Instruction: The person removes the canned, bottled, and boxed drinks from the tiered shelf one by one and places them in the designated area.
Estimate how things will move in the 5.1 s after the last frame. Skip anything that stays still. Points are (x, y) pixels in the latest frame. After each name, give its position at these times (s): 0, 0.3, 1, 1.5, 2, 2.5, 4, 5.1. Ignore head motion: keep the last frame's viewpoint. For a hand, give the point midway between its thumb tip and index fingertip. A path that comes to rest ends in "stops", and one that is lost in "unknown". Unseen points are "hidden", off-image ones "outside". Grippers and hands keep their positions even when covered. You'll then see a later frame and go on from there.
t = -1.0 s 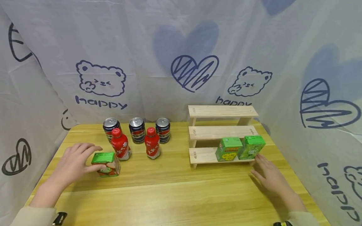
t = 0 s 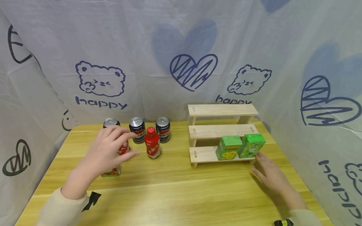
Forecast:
green drink box with yellow flowers: (229, 148) (229, 148) (229, 148) (229, 148) (229, 148) (230, 148) (231, 147) (212, 141)
left hand: (139, 143) (154, 141) (188, 139) (208, 139) (221, 141) (226, 141) (228, 142) (211, 137)

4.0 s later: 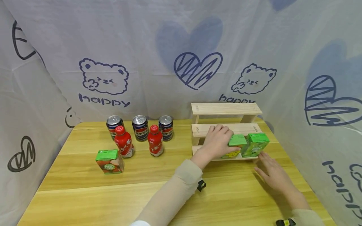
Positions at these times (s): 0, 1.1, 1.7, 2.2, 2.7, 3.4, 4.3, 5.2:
green drink box with yellow flowers: (234, 146) (216, 141) (193, 146) (176, 152) (159, 157) (147, 164) (140, 160) (139, 161)
left hand: (231, 142) (215, 136) (193, 141) (176, 147) (161, 152) (150, 158) (143, 155) (143, 152)

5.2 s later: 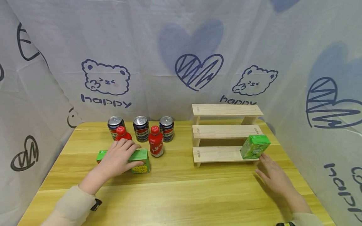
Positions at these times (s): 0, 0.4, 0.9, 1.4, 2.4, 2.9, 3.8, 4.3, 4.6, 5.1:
left hand: (143, 153) (148, 149) (165, 144) (187, 139) (225, 138) (236, 137) (251, 140) (254, 140) (254, 140) (251, 139)

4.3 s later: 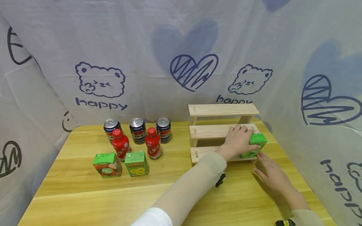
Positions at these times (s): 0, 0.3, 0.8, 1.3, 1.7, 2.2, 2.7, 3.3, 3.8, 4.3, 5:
green juice box with green fruit print: (253, 146) (252, 146) (250, 145) (246, 143) (240, 144) (226, 146) (211, 147) (190, 149) (179, 156) (174, 158) (171, 162)
left hand: (251, 139) (251, 139) (248, 138) (244, 136) (239, 138) (224, 139) (210, 140) (191, 143) (180, 149) (175, 152) (173, 155)

